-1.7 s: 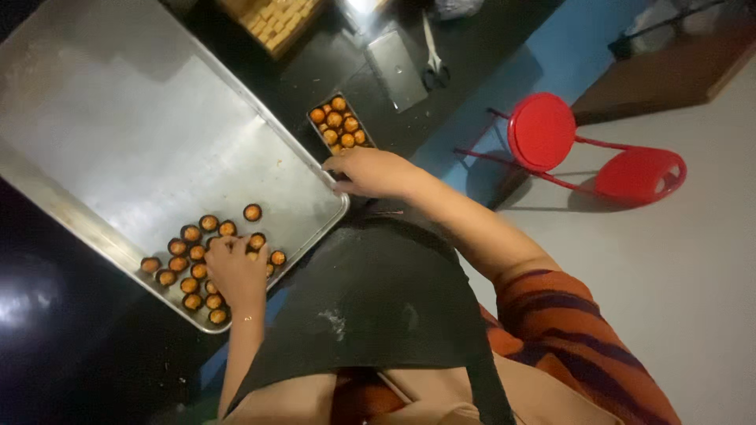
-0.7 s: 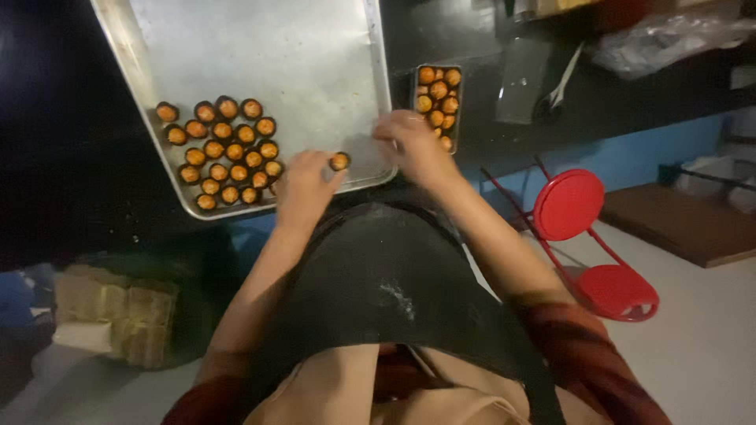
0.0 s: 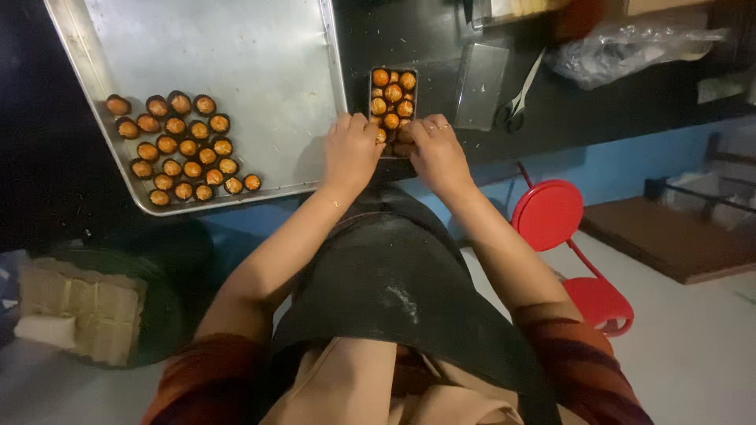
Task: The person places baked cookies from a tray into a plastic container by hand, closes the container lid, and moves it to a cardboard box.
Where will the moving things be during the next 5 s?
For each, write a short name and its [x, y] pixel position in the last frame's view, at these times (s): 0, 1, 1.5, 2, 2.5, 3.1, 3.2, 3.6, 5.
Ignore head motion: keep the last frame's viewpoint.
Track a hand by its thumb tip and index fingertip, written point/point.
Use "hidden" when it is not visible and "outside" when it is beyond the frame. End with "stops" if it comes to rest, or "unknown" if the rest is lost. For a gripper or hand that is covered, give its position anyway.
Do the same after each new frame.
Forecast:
round golden cookie in dark paper cup: [252, 182] [252, 182] [246, 185] [243, 189] [385, 154] [382, 157] [380, 159] [396, 163] [396, 163]
left hand: [381, 151]/[373, 142] [376, 182]/[358, 176] [260, 238]/[253, 241] [259, 231]/[256, 231] [278, 216]/[274, 218] [316, 206]/[312, 210] [322, 207]/[319, 208] [341, 209]/[340, 208] [357, 121]/[360, 112]
right hand: [416, 154]/[409, 136] [398, 146]/[394, 131] [252, 197]/[240, 191] [244, 201]/[239, 194] [386, 169]/[391, 150] [391, 170]/[391, 154] [393, 166]/[391, 154] [404, 160]/[400, 149] [449, 114]/[477, 77]

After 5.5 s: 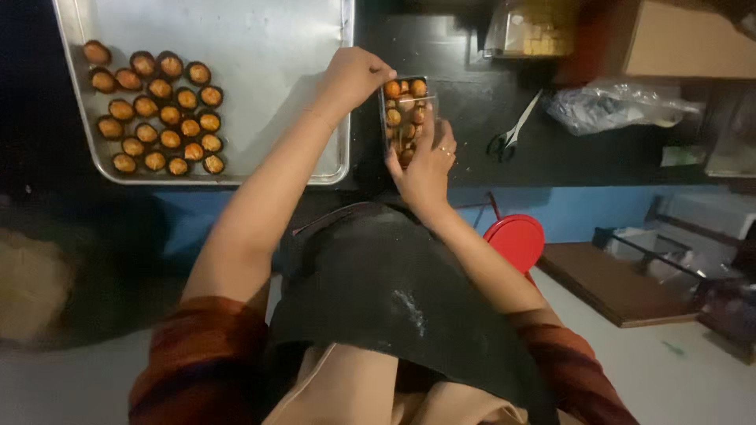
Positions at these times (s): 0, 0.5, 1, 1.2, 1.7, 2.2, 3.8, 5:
clear plastic container of round cookies: [406, 120] [408, 126] [413, 100] [420, 99] [426, 104] [442, 99] outside outside
clear rectangular plastic lid: [411, 130] [407, 125] [411, 96] [418, 96] [424, 102] [442, 97] outside outside
left hand: [397, 74]/[392, 89] [402, 83]/[382, 106] [396, 109]/[395, 85] [403, 131]/[422, 50] [411, 138]/[438, 76] [414, 131]/[427, 74] outside [386, 99]/[384, 83]
right hand: [393, 155]/[430, 114] [386, 149]/[417, 109] [412, 132]/[416, 81] [420, 131]/[429, 74] [415, 134]/[433, 89] [510, 103]/[501, 101] outside unknown

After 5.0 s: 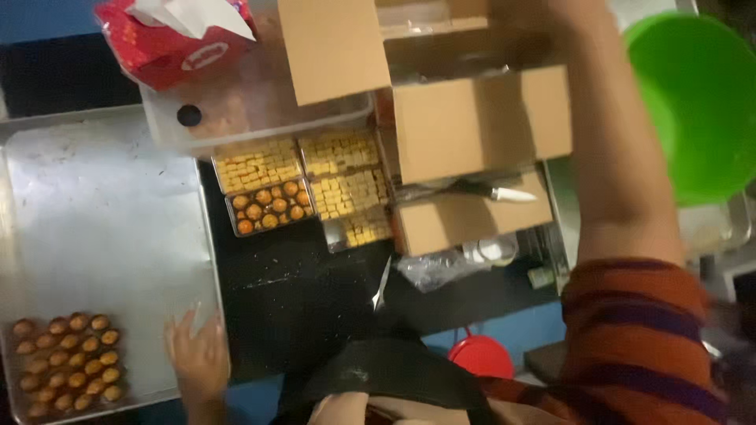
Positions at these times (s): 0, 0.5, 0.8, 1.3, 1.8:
empty clear plastic container: hidden hidden hidden [281, 324] [265, 310]
left hand: [216, 334]/[216, 321] [240, 375]/[230, 360] [228, 371]/[224, 359] [186, 379]/[189, 372] [139, 408]/[143, 402]

